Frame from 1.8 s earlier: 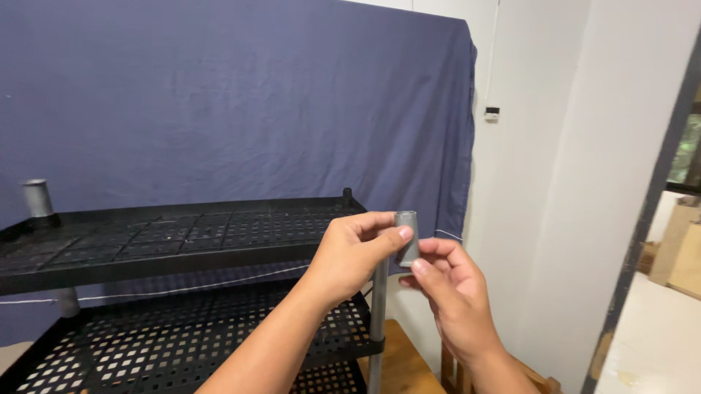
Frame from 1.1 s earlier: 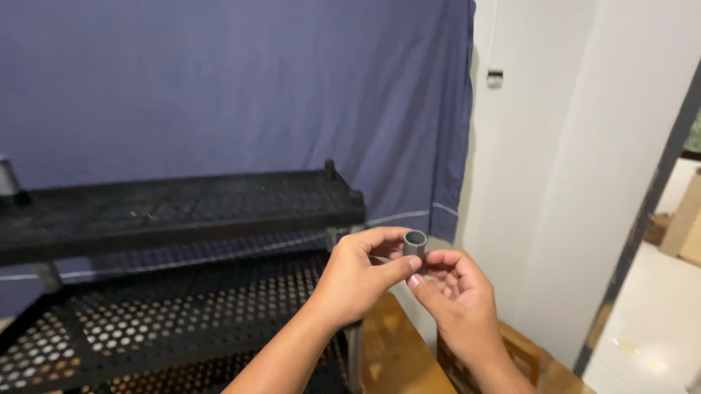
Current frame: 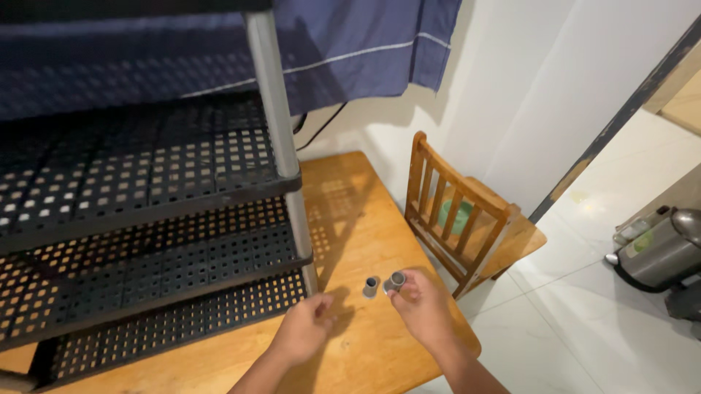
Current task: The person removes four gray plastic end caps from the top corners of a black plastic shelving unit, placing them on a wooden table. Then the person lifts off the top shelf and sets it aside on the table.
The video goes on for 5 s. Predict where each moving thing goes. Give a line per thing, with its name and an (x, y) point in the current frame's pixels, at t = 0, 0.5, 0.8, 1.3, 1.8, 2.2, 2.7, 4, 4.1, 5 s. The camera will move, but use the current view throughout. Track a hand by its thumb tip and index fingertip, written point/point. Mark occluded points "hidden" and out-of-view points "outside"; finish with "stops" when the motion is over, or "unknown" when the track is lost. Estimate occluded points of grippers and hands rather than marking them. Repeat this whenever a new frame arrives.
gray plastic end cap: (394, 282) (388, 301) (388, 301) (385, 308) (400, 313) hidden hidden hidden hidden hidden
left hand: (332, 320)/(329, 308) (370, 310)/(365, 299) (375, 292)/(372, 276) (370, 294)/(364, 280) (341, 272)/(334, 261) (204, 158)/(195, 132) unknown
right hand: (390, 292)/(398, 276) (387, 310)/(392, 297) (386, 309)/(390, 296) (387, 317)/(391, 298) (390, 241)/(396, 218) (373, 126)/(372, 96) outside unknown

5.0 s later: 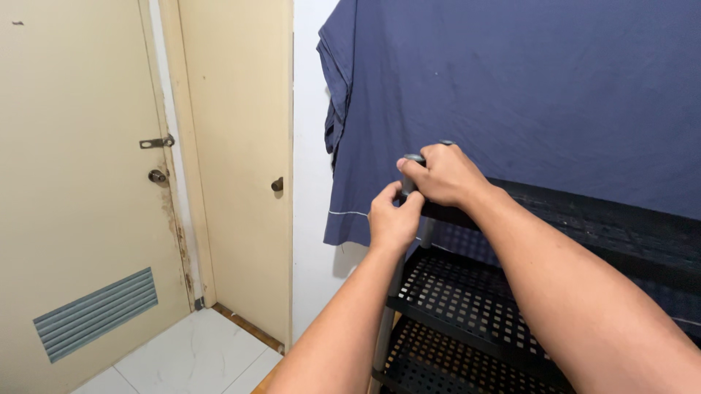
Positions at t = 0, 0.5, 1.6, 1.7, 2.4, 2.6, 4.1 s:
gray plastic end cap: (411, 172) (403, 160) hidden hidden (412, 171) (409, 169) (413, 164)
left hand: (419, 192)/(408, 185) (415, 191)/(406, 188) (413, 193)/(409, 188) (413, 192)/(410, 186) (414, 208)/(409, 200) (409, 216)/(410, 213) (404, 221)/(407, 219)
right hand: (403, 162)/(426, 177) (382, 154)/(406, 147) (387, 143)/(404, 144) (392, 151)/(400, 151) (392, 157)/(425, 157) (387, 164)/(428, 171) (424, 155)/(416, 143)

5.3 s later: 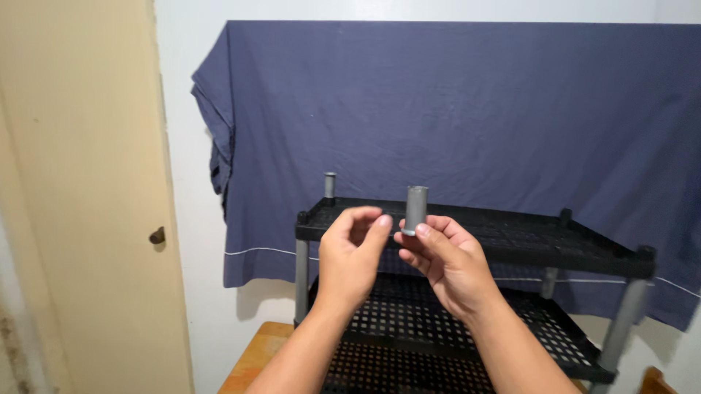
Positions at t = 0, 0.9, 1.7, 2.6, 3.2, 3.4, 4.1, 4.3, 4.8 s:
gray plastic end cap: (415, 210) (523, 246) (550, 253) (581, 274) (617, 295) (622, 306) outside outside outside
left hand: (387, 220)/(382, 214) (517, 243)/(519, 225) (559, 253)/(545, 236) (594, 293)/(581, 263) (611, 293)/(592, 269) (611, 306)/(588, 280) outside outside outside
right hand: (425, 225)/(419, 220) (533, 275)/(522, 258) (555, 284)/(565, 259) (578, 304)/(585, 280) (618, 327)/(638, 295) (637, 333)/(655, 303) outside outside outside

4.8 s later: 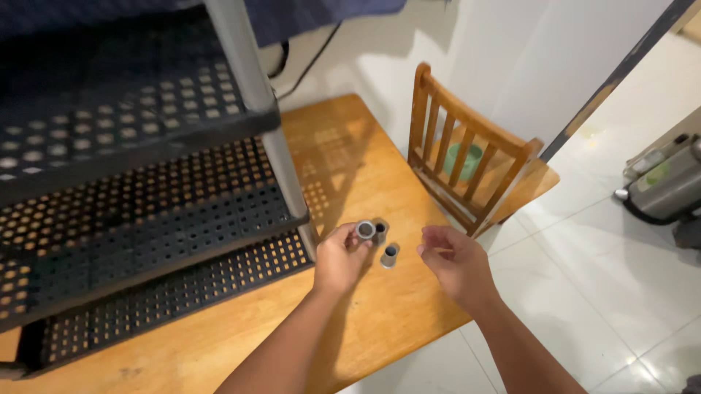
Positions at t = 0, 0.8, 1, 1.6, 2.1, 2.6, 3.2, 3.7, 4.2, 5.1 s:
gray plastic end cap: (364, 232) (359, 243) (362, 238) (371, 256) (371, 256) hidden hidden hidden hidden hidden
left hand: (369, 242)/(360, 227) (365, 248)/(361, 233) (370, 243)/(367, 234) (365, 248)/(345, 219) (210, 160)/(174, 81) unknown
right hand: (421, 248)/(426, 233) (429, 250)/(433, 241) (428, 252)/(431, 241) (429, 228)/(431, 215) (377, 83)/(376, 44) unknown

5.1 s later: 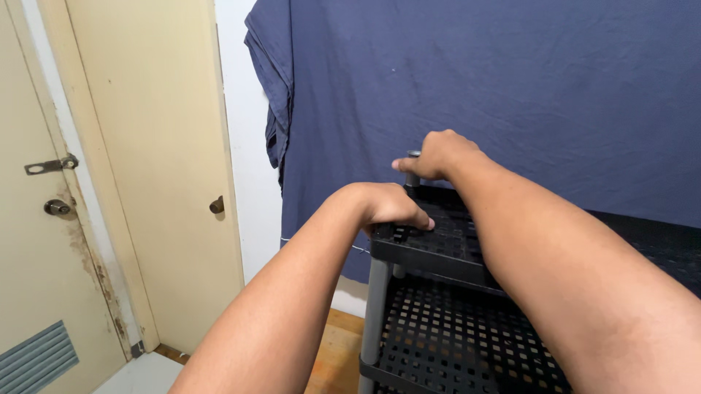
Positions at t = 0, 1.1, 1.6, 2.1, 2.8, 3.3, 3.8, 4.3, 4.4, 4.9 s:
gray plastic end cap: (413, 170) (411, 171) (413, 170) (415, 170) (413, 172) (415, 170) (410, 159) (410, 161) (410, 161) (438, 142)
left hand: (433, 227)/(415, 230) (430, 238)/(409, 237) (431, 239)/(411, 237) (430, 241)/(412, 240) (431, 240)/(413, 238) (431, 238)/(409, 238) (429, 240)/(408, 240) (426, 241)/(408, 238) (425, 240)/(408, 237) (429, 222)/(397, 194)
right hand: (393, 164)/(429, 164) (398, 155)/(425, 167) (406, 154)/(423, 158) (402, 158)/(424, 172) (405, 154)/(424, 168) (402, 153)/(437, 153) (409, 136)/(421, 144) (410, 149)/(409, 141) (409, 153)/(407, 141) (441, 145)/(436, 132)

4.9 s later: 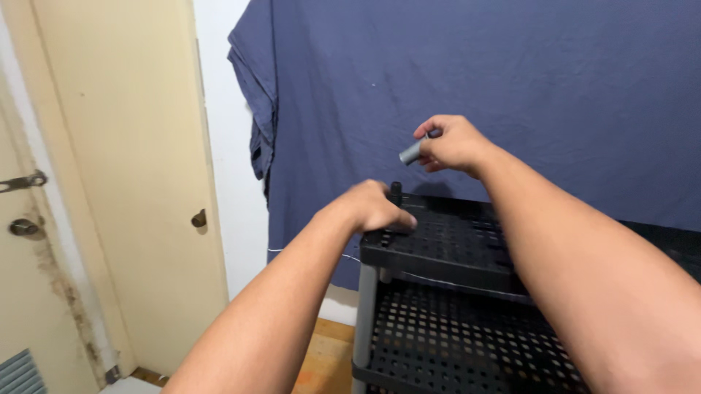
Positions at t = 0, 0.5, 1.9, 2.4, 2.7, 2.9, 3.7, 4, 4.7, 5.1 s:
gray plastic end cap: (417, 149) (490, 168) (666, 209) (691, 220) (692, 236) (696, 239) outside outside outside outside
left hand: (412, 223)/(381, 198) (449, 183)/(429, 158) (671, 214)/(648, 180) (694, 243)/(692, 209) (699, 261)/outside outside outside outside unknown
right hand: (420, 151)/(415, 140) (509, 177)/(511, 157) (662, 254)/(660, 232) (679, 256)/(674, 230) (682, 262)/(683, 231) (684, 260)/(686, 232) outside outside outside outside

